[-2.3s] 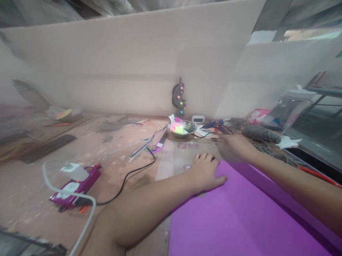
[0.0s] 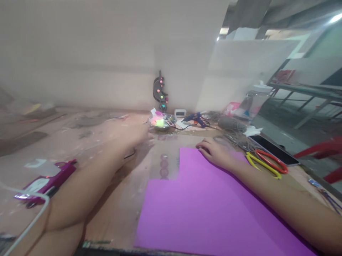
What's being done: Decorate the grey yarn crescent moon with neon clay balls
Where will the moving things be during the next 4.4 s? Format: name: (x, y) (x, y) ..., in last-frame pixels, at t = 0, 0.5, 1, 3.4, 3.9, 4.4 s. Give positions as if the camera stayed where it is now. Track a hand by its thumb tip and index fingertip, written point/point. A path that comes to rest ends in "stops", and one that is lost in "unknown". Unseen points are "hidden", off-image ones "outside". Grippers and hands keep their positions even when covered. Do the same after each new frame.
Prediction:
grey yarn skein: (231, 124) (231, 124) (231, 124) (256, 17) (266, 65) (272, 93)
grey pen: hidden (182, 157) (181, 156) (185, 149) stops
left hand: (158, 139)/(155, 134) (187, 162)/(188, 156) (186, 161)/(188, 156) (248, 112)/(250, 110) unknown
right hand: (201, 149)/(197, 149) (218, 139)/(215, 138) (239, 144)/(238, 144) (275, 7)/outside unknown

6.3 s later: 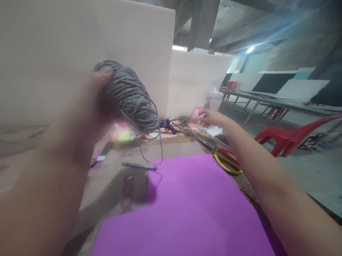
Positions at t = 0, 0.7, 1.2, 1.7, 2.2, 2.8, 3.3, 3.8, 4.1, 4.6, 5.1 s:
grey yarn skein: hidden (126, 94) (123, 92) (123, 92) (123, 92) (134, 100) (133, 99) (155, 113) (174, 124) (214, 94) (231, 95)
loose tangle of grey yarn: (204, 138) (214, 129) (191, 115) (184, 123) stops
right hand: (201, 124)/(198, 119) (210, 122)/(210, 123) (191, 108)/(191, 107) (210, 140)/(216, 141) (207, 136)/(210, 140) (202, 141)/(204, 140) (198, 119)/(195, 121) (205, 108)/(202, 107) (173, 136)/(170, 110) (212, 96)/(207, 93) (231, 91)/(224, 91)

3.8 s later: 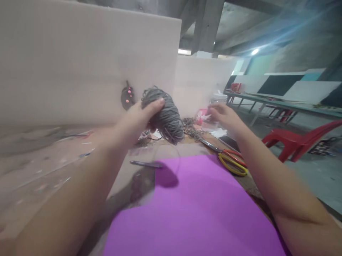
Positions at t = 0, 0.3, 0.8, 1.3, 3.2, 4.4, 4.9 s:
grey yarn skein: (163, 114) (180, 124) (218, 97) (234, 97) (206, 144) stops
grey pen: (146, 164) (146, 164) (146, 164) (146, 164) (146, 164) (180, 156) (179, 157)
left hand: (164, 98)/(162, 107) (185, 120)/(177, 112) (205, 150)/(201, 154) (167, 131)/(163, 140) (140, 162)/(141, 162) (179, 189)/(178, 182) (178, 186)/(176, 183)
right hand: (209, 110)/(206, 109) (179, 135)/(176, 112) (216, 99)/(211, 96) (235, 93)/(227, 94) (182, 135)/(182, 136) (184, 128)/(191, 141) (180, 129)/(187, 140)

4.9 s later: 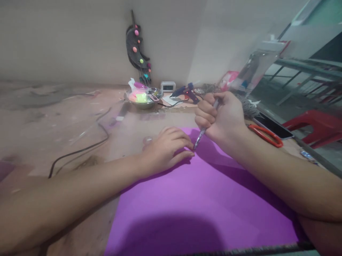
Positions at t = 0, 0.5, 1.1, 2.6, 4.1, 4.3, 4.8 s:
grey pen: (206, 123) (205, 123) (206, 124) (219, 106) (208, 124) stops
left hand: (195, 155)/(193, 152) (195, 155)/(192, 153) (194, 154)/(191, 153) (190, 153)/(199, 125) (183, 147)/(177, 127) stops
right hand: (209, 87)/(218, 103) (209, 89)/(217, 102) (209, 85)/(216, 103) (191, 114)/(193, 114) (209, 137)/(205, 129) (209, 136)/(205, 128) (208, 138)/(205, 128)

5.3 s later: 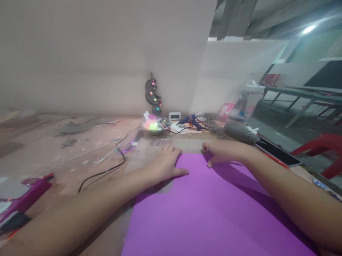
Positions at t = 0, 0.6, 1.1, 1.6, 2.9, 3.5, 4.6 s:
purple foam sheet: (209, 205) (209, 203) (199, 181) (206, 182) stops
grey pen: (205, 151) (204, 150) (230, 125) (235, 120) (173, 151) (171, 153) (170, 157)
left hand: (188, 173)/(182, 155) (185, 161)/(182, 156) (167, 141)/(168, 134) (185, 168)/(186, 155) (181, 147)/(179, 156) stops
right hand: (209, 166)/(205, 154) (207, 167)/(204, 155) (227, 132)/(228, 133) (228, 121)/(230, 126) (234, 140)/(229, 148) (238, 151)/(239, 163) (221, 154)/(228, 167)

